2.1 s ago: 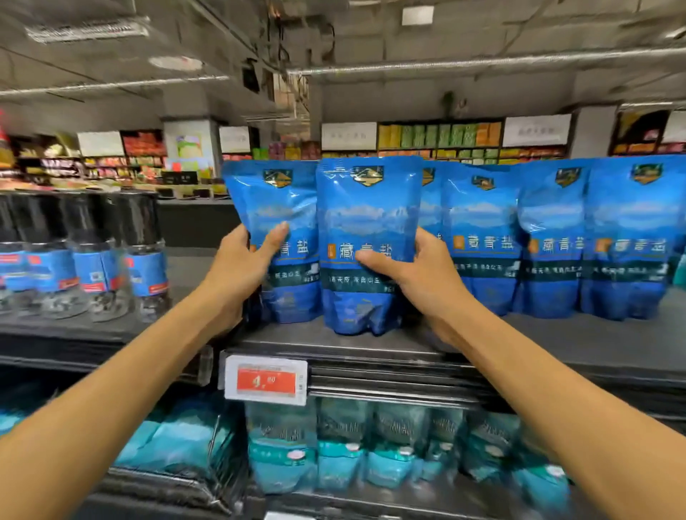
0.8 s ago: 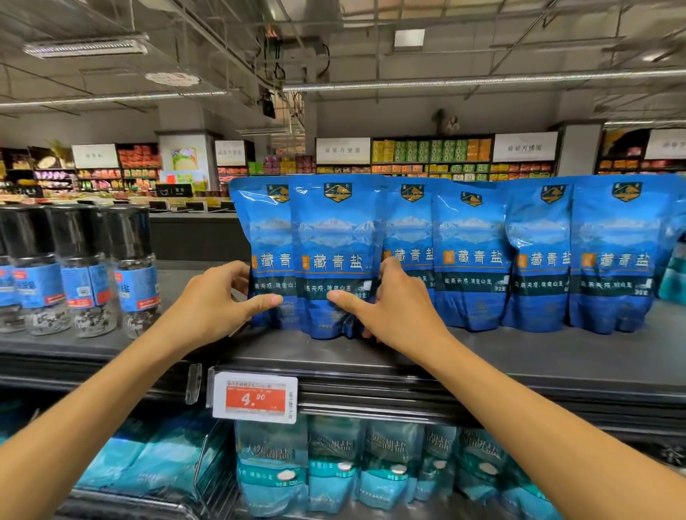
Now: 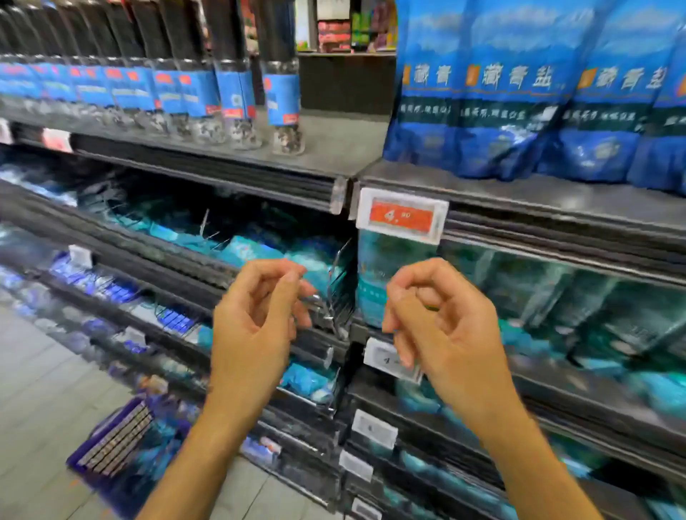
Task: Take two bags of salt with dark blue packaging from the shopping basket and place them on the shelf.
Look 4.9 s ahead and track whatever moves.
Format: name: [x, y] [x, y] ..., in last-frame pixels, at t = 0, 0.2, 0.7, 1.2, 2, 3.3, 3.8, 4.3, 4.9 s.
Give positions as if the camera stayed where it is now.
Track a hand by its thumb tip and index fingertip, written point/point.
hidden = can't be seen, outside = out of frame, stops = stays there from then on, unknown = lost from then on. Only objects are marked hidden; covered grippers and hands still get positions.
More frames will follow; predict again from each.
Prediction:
dark blue salt bag: hidden hidden hidden hidden hidden [133, 474] [134, 473] [119, 475] [49, 434]
dark blue salt bag: hidden hidden hidden hidden hidden [149, 483] [150, 488] [136, 476] [80, 448]
left hand: [292, 275]/[305, 279] [225, 453]/[237, 465] outside outside outside unknown
right hand: [391, 292]/[393, 303] [337, 439]/[346, 469] outside outside [74, 450]/[62, 460] [150, 489]/[161, 484] [161, 479]/[166, 479] [150, 460]/[148, 464] [100, 416]/[101, 418]

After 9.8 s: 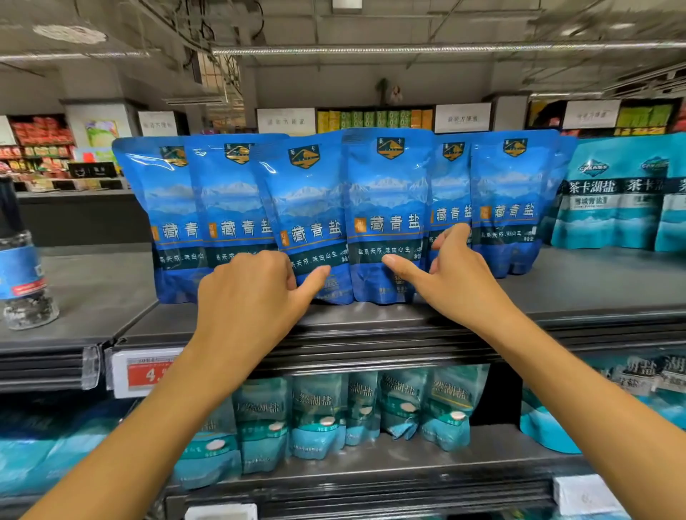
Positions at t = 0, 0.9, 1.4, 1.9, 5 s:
left hand: [328, 265]/[284, 297] outside unknown
right hand: [387, 257]/[431, 249] outside outside unknown

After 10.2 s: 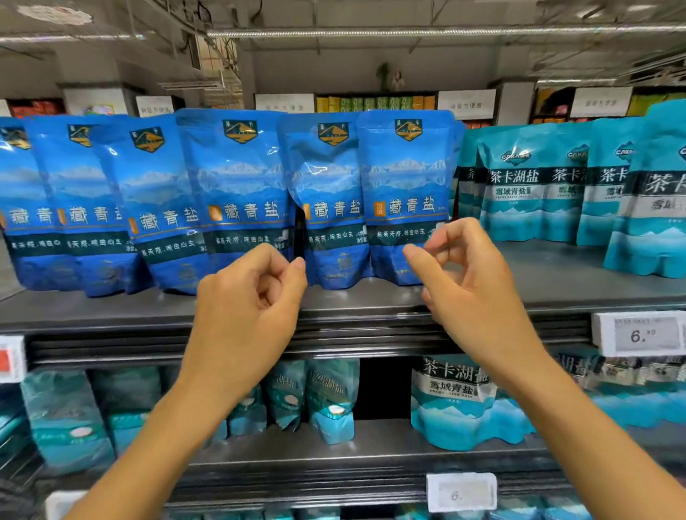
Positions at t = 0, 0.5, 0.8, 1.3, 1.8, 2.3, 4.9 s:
left hand: [307, 262]/[287, 299] outside outside unknown
right hand: [403, 243]/[426, 250] outside outside outside outside outside outside

